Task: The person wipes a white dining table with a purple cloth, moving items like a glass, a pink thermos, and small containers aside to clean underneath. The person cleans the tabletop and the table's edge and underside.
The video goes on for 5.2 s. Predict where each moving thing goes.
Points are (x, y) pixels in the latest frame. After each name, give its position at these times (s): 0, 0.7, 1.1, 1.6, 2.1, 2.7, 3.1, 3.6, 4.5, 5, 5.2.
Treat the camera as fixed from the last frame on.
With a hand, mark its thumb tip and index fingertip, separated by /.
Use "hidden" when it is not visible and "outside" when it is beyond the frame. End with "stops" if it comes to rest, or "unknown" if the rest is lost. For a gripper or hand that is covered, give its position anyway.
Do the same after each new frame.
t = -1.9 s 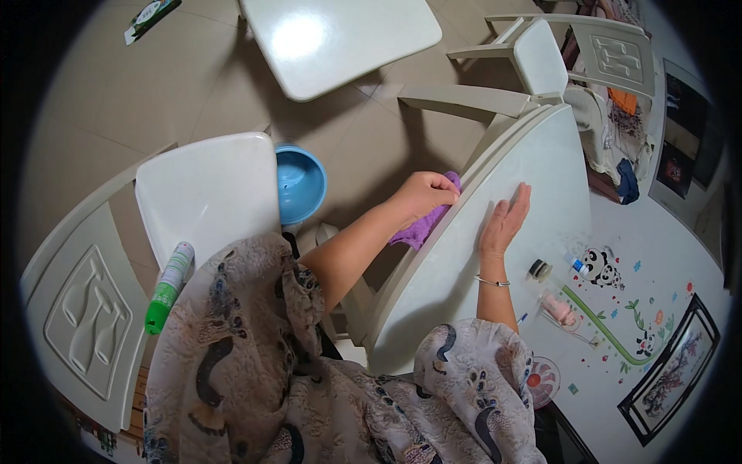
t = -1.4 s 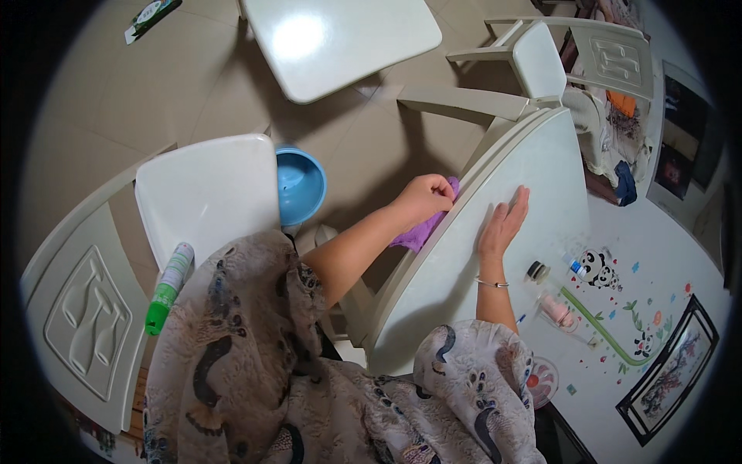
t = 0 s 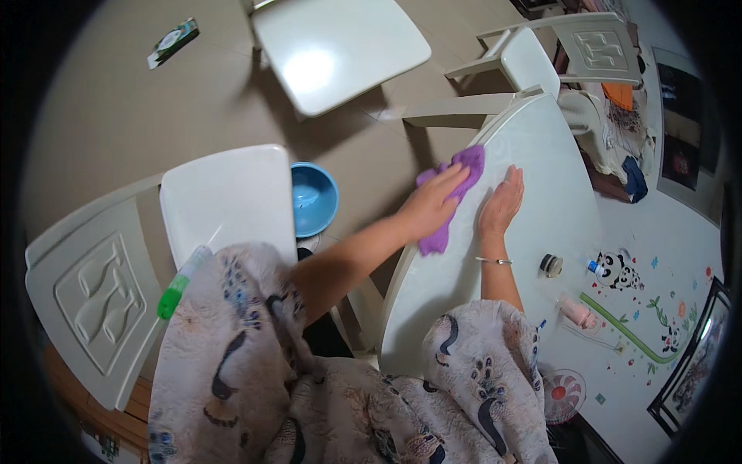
purple cloth: (450, 197) (407, 290) (358, 294) (398, 294) (387, 248) (396, 375) (363, 374) (387, 331) (416, 343) (406, 357) (429, 351)
left hand: (453, 201)/(464, 170) (396, 315)/(409, 292) (348, 270)/(368, 259) (373, 283)/(379, 245) (355, 284)/(357, 264) (364, 349)/(372, 327) (366, 380)/(376, 373) (360, 344)/(365, 333) (386, 349)/(399, 346) (393, 354)/(416, 353) (371, 358)/(395, 359)
right hand: (502, 184)/(513, 167) (467, 241)/(476, 214) (403, 296)/(412, 273) (437, 297)/(440, 287) (396, 288)/(399, 267) (416, 382)/(411, 376) (377, 370)/(369, 362) (390, 340)/(390, 332) (408, 345)/(421, 343) (413, 360)/(415, 352) (433, 354)/(438, 348)

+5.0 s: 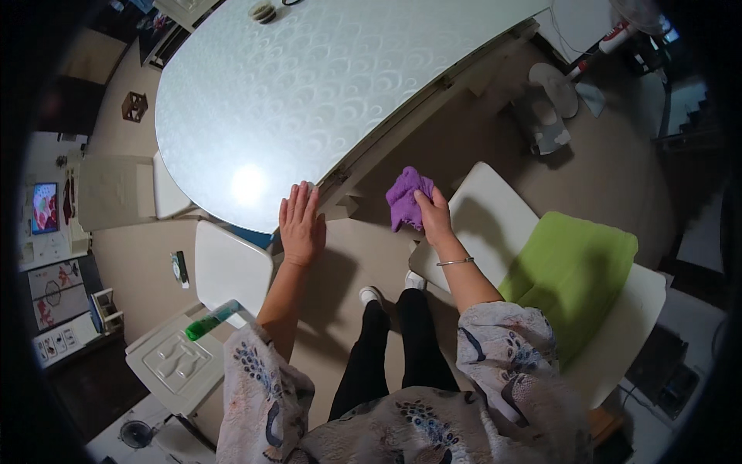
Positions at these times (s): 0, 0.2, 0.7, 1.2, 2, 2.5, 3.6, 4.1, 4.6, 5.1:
purple cloth: (408, 198) (407, 161) (385, 190) (432, 191) (396, 132) (364, 169) (409, 125) (368, 155) (354, 173) (323, 208)
left hand: (317, 217)/(316, 188) (325, 245)/(325, 218) (322, 217)/(327, 210) (331, 209)/(330, 201) (312, 231)/(295, 230) (301, 225)/(298, 228) (300, 222)/(297, 226) (297, 224)/(292, 226) (299, 233)/(300, 229) (335, 301)/(335, 298)
right hand: (416, 191)/(415, 182) (409, 157)/(414, 146) (393, 184)/(383, 168) (440, 187)/(438, 170) (401, 151)/(390, 137) (379, 171)/(365, 161) (408, 149)/(405, 142) (378, 167)/(377, 171) (361, 186)/(351, 167) (329, 213)/(326, 198)

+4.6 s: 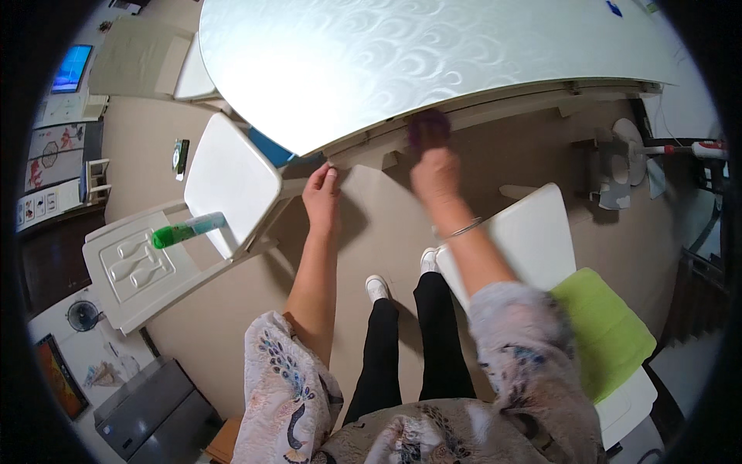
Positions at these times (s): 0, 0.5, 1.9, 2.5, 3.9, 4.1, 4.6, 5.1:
purple cloth: (428, 130) (372, 154) (328, 189) (318, 228) (368, 205) (353, 171) (319, 111) (497, 71)
left hand: (330, 170)/(331, 166) (336, 261)/(336, 257) (324, 286)/(324, 282) (315, 284)/(316, 279) (308, 178)/(322, 171) (348, 205)/(367, 179) (244, 191)/(254, 185) (252, 178)/(259, 171)
right hand: (429, 148)/(427, 121) (377, 161)/(381, 143) (337, 192)/(329, 178) (336, 220)/(326, 207) (426, 182)/(405, 171) (374, 177)/(374, 145) (303, 141)/(301, 106) (455, 85)/(479, 60)

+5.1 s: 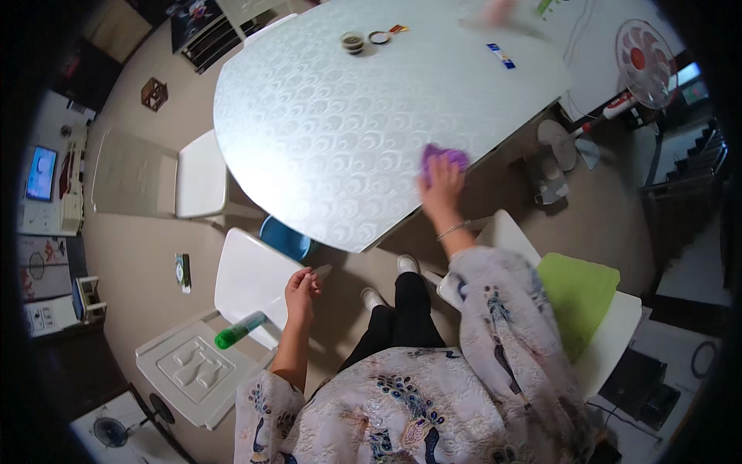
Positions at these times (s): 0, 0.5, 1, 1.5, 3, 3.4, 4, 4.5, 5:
purple cloth: (443, 162) (490, 126) (468, 132) (400, 140) (309, 119) (253, 161) (392, 185) (385, 183) (304, 180)
left hand: (308, 274)/(310, 268) (345, 223)/(339, 206) (355, 224)/(349, 209) (354, 253)/(346, 238) (304, 245)/(291, 233) (296, 277)/(283, 268) (313, 264)/(304, 253) (300, 285)/(291, 275) (297, 296)/(287, 287)
right hand: (421, 180)/(431, 159) (479, 142)/(483, 124) (463, 148)/(459, 134) (384, 156)/(383, 135) (304, 140)/(293, 123) (256, 178)/(243, 169) (396, 177)/(387, 173) (397, 177)/(397, 156) (304, 204)/(294, 182)

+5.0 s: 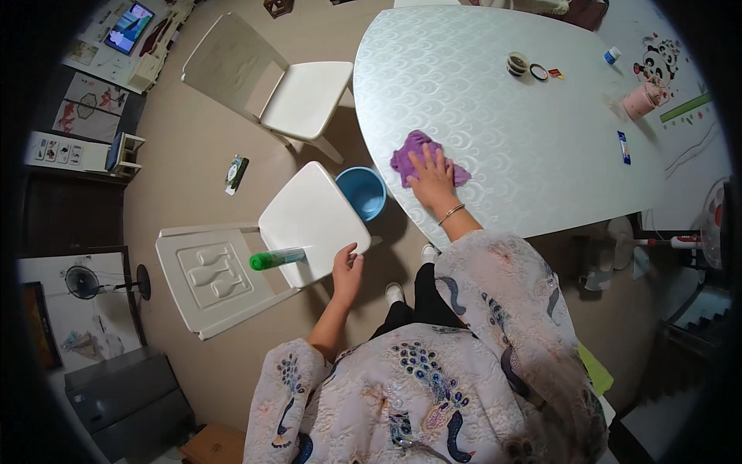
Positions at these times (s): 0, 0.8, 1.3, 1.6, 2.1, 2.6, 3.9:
purple cloth: (423, 160) (485, 211) (537, 210) (559, 188) (572, 172) (502, 166) (556, 159)
left hand: (359, 257)/(353, 244) (362, 258)/(363, 244) (423, 241)/(422, 224) (450, 227)/(451, 210) (466, 214)/(469, 196) (447, 213)/(448, 192) (564, 187)/(562, 156)
right hand: (411, 181)/(413, 156) (480, 223)/(490, 212) (530, 224)/(539, 208) (546, 191)/(557, 177) (560, 179)/(571, 166) (519, 171)/(523, 155) (610, 162)/(617, 155)

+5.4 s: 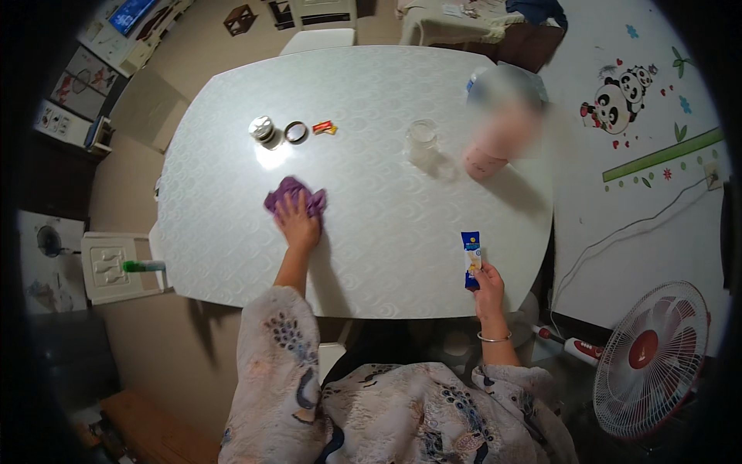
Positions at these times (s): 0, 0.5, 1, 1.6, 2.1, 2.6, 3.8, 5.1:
purple cloth: (294, 201) (447, 249) (303, 284) (409, 277) (412, 272) (494, 248) (465, 246) (501, 287)
blue snack packet: (472, 260) (492, 261) (383, 203) (348, 177) stops
clear drinking glass: (421, 142) (421, 142) (421, 142) (421, 142) (421, 142) (421, 142) (354, 232) (355, 284)
left hand: (313, 215)/(300, 194) (437, 271)/(451, 251) (319, 304)/(312, 279) (420, 305)/(422, 277) (345, 288)/(324, 265) (427, 158)/(390, 129) (367, 243)/(333, 218) (362, 287)/(332, 261)
right hand: (477, 269)/(476, 260) (495, 272)/(497, 263) (404, 215)/(406, 202) (500, 250)/(495, 247) (407, 285)/(408, 257) (473, 264)/(497, 239) (451, 265)/(465, 233) (481, 299)/(504, 282)

